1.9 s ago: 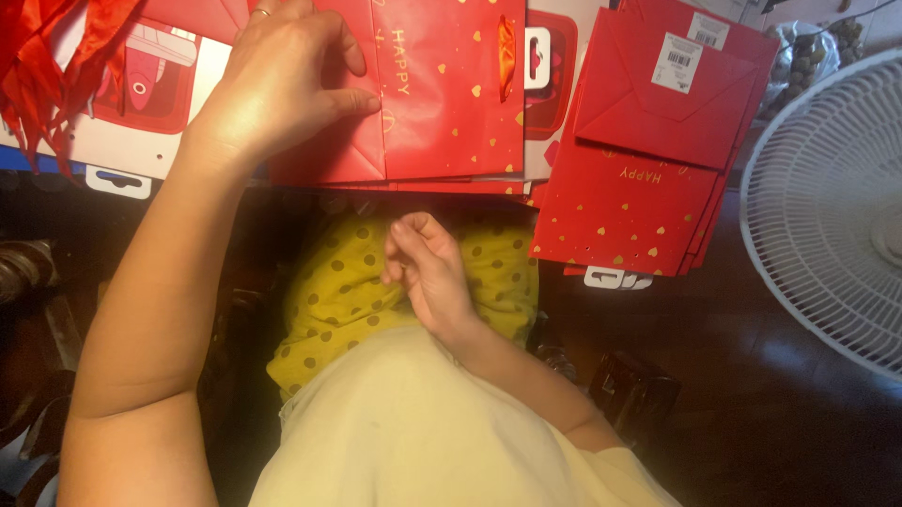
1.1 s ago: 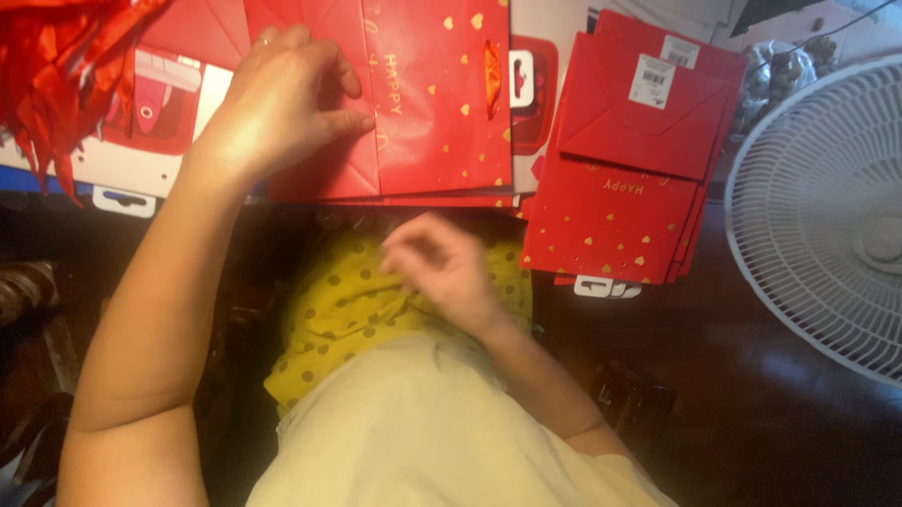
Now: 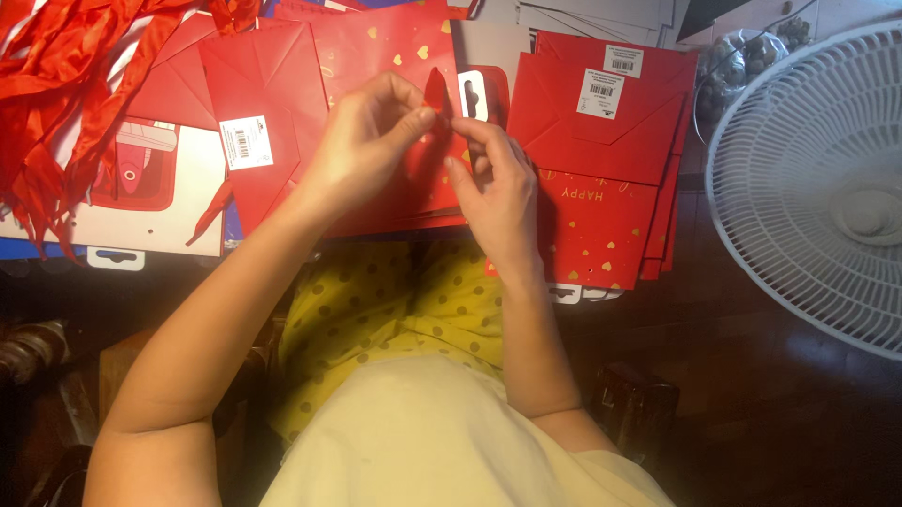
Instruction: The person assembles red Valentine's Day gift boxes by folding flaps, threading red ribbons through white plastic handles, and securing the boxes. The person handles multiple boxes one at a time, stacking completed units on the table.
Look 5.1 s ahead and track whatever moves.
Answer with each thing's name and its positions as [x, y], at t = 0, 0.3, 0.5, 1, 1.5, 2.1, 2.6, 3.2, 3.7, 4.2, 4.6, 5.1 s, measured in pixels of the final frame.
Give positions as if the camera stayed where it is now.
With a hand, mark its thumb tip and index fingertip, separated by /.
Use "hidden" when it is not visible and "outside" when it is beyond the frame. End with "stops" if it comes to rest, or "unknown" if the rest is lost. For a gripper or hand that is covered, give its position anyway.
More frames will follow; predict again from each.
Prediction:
red Valentine's gift bag with gold hearts: [341, 120] [344, 122] [341, 122] [346, 124] [332, 123] [328, 125] [329, 127] [329, 129] [340, 125] [330, 128] [332, 127] [324, 128]
red satin ribbon handle: [435, 96] [393, 84] [430, 97] [413, 83] [377, 71] [379, 87] [390, 90] [390, 88] [370, 62] [291, 82] [377, 74] [368, 100]
left hand: [428, 115]/[421, 116] [376, 62]/[366, 46] [401, 97]/[410, 80] [455, 187]/[486, 171] [402, 129]/[398, 119] [402, 146]/[386, 107] [406, 146]/[390, 148] [408, 156]/[404, 148] [358, 90]/[354, 83] [391, 96]/[386, 91] [374, 78]/[359, 42] [386, 97]/[379, 95]
right hand: [451, 162]/[462, 124] [457, 163]/[470, 125] [456, 160]/[477, 128] [472, 156]/[492, 149] [457, 148]/[453, 138] [434, 174]/[437, 139] [441, 159]/[442, 146] [442, 159]/[442, 154] [468, 140]/[466, 118] [453, 134]/[454, 133] [453, 129]/[456, 124] [438, 152]/[419, 121]

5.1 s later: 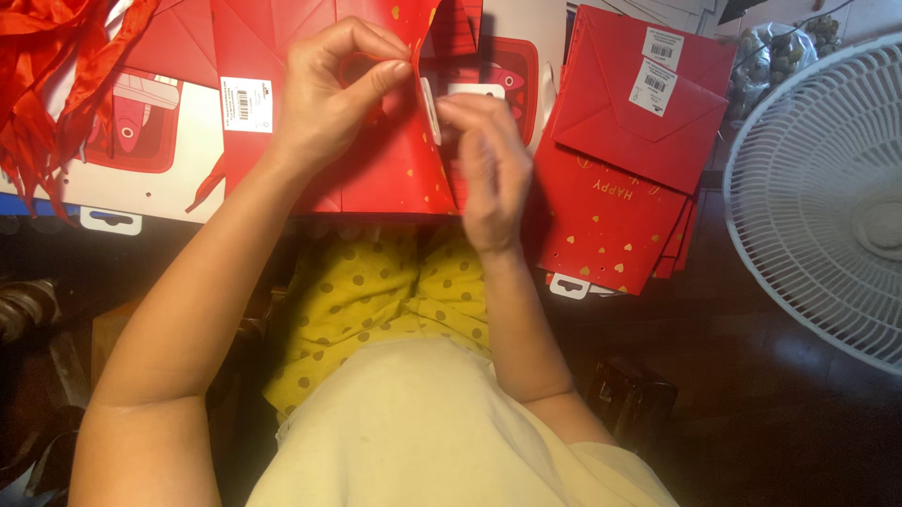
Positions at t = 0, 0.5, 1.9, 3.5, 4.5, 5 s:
red Valentine's gift bag with gold hearts: [338, 96] [340, 95] [345, 96] [348, 103] [356, 69] [383, 73]
left hand: [406, 66]/[399, 64] [404, 82]/[392, 77] [411, 74]/[410, 69] [152, 45]/[114, 32] [429, 334]/[465, 272] [404, 181]/[427, 102]
right hand: [459, 131]/[441, 95] [432, 87]/[431, 61] [467, 64]/[448, 64] outside [465, 140]/[453, 101] outside

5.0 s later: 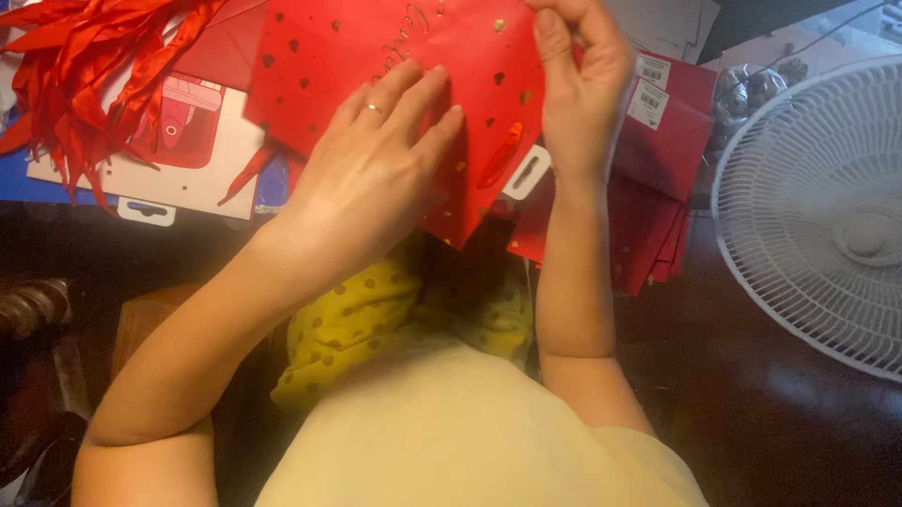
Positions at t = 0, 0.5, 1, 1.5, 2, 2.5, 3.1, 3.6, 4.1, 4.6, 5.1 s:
red Valentine's gift bag with gold hearts: [409, 85] [390, 96] [388, 101] [384, 103] [362, 100] [373, 104] [366, 101] [368, 103] [368, 102] [374, 87] [372, 88]
red satin ribbon handle: [499, 155] [499, 155] [492, 129] [504, 136] [459, 104] [386, 108] [363, 89] [369, 92] [369, 97] [382, 119] [388, 84]
left hand: [422, 183]/[447, 110] [464, 187]/[449, 158] [464, 158]/[446, 153] [457, 164]/[447, 177] [454, 134]/[450, 120] [443, 106]/[438, 107] [429, 95]/[428, 97] [426, 102]/[422, 97] [420, 110]/[417, 103] [395, 132]/[403, 103] [424, 128]/[409, 125]
right hand: [542, 8]/outside [516, 114]/[505, 107] [489, 144]/[486, 120] [471, 152]/[476, 113] [472, 131]/[478, 124] [508, 138]/[510, 124] [443, 121]/[462, 94] [451, 119]/[461, 105] [459, 119]/[462, 113] [485, 123]/[511, 60] [469, 133]/[487, 83]

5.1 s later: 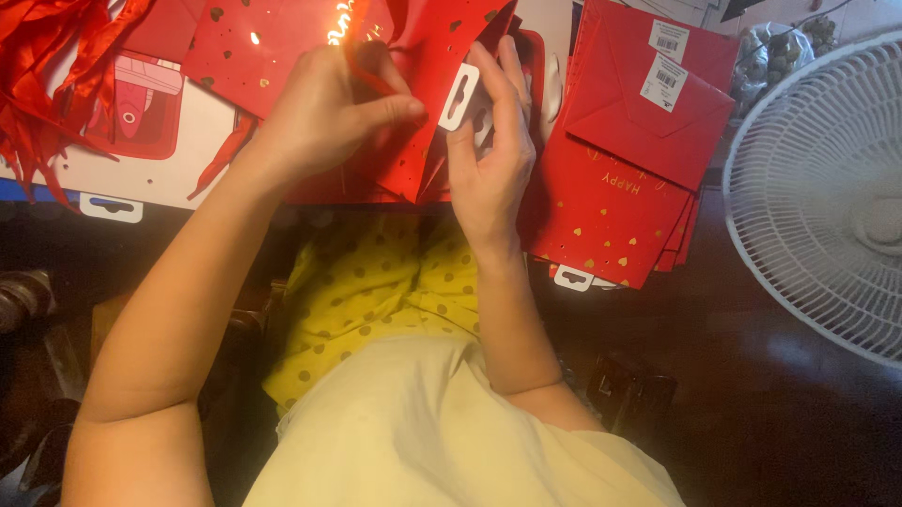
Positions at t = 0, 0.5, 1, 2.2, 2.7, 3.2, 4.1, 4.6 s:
red Valentine's gift bag with gold hearts: [352, 63] [350, 61] [354, 61] [346, 63] [367, 60] [379, 60] [390, 11] outside
red satin ribbon handle: [359, 70] [314, 37] [344, 43] [362, 46] hidden hidden hidden hidden
left hand: [412, 107]/[396, 103] [368, 30]/[364, 46] [392, 91]/[390, 77] [389, 97]/[382, 103] outside/[207, 10] unknown
right hand: [462, 112]/[481, 56] [413, 135]/[434, 103] [426, 127]/[432, 104] [428, 129]/[438, 117] [475, 115]/[483, 76] [497, 110]/[484, 77] [429, 132]/[457, 41] [503, 87]/[463, 34]

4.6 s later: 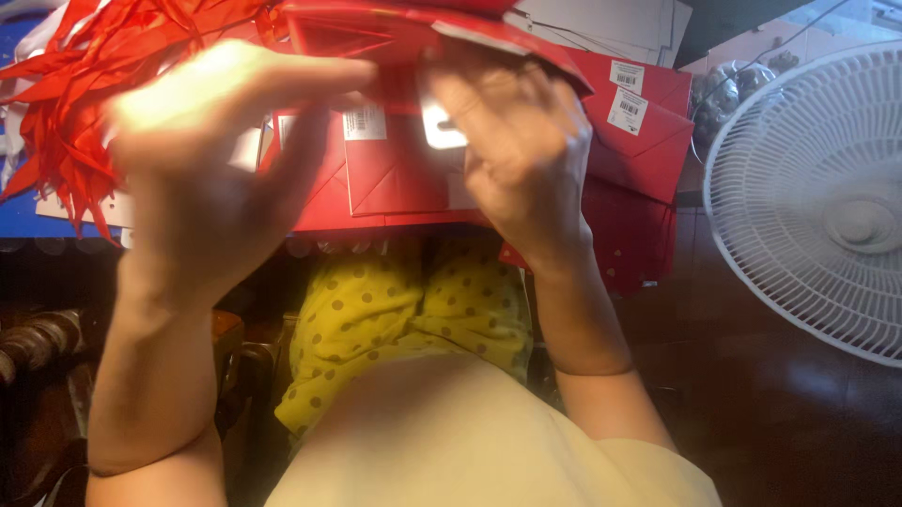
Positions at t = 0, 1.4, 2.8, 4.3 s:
red Valentine's gift bag with gold hearts: [423, 42] [464, 45] [386, 39] [408, 118]
left hand: [348, 110]/[369, 69] outside [527, 129]/[563, 75] [326, 85]/outside
right hand: [483, 118]/[445, 77] [396, 17]/outside outside/[612, 3] [486, 83]/outside

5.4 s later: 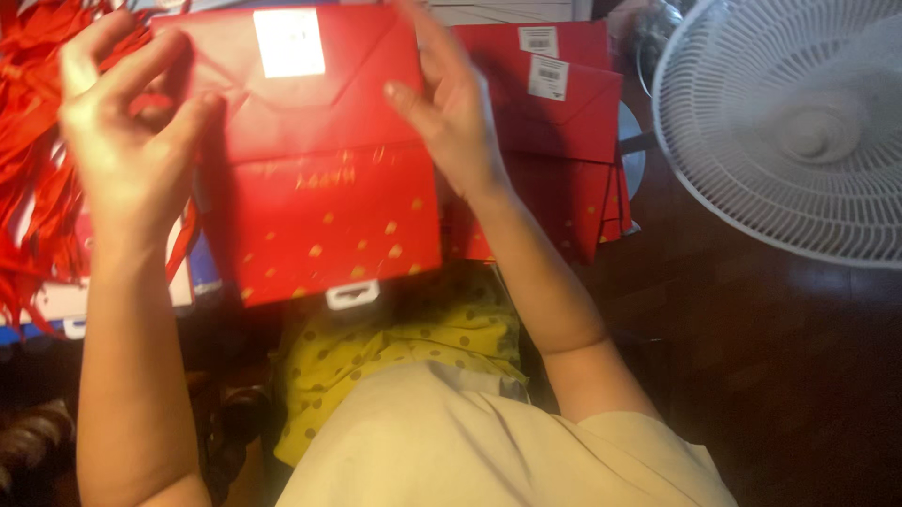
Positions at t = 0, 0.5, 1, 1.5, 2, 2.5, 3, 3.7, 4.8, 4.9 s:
red Valentine's gift bag with gold hearts: [317, 152] [521, 140] [534, 141] [558, 133] [554, 125] stops
left hand: [214, 97]/[179, 44] [467, 213]/[467, 147] [505, 243]/[513, 169] [462, 222]/[465, 149] [370, 232]/[340, 157] [342, 250]/[273, 154] [336, 170]/[292, 112] [333, 178]/[301, 130] [325, 167]/[296, 152] [326, 165]/[296, 145]
right hand: [388, 83]/outside [589, 93]/[627, 39] [531, 148]/[590, 98] [492, 139]/[534, 82] [376, 208]/[364, 161] [363, 174]/[346, 152] [349, 117]/[342, 111] [346, 100]/[340, 103] [336, 109]/[344, 112] [336, 118]/[351, 119]

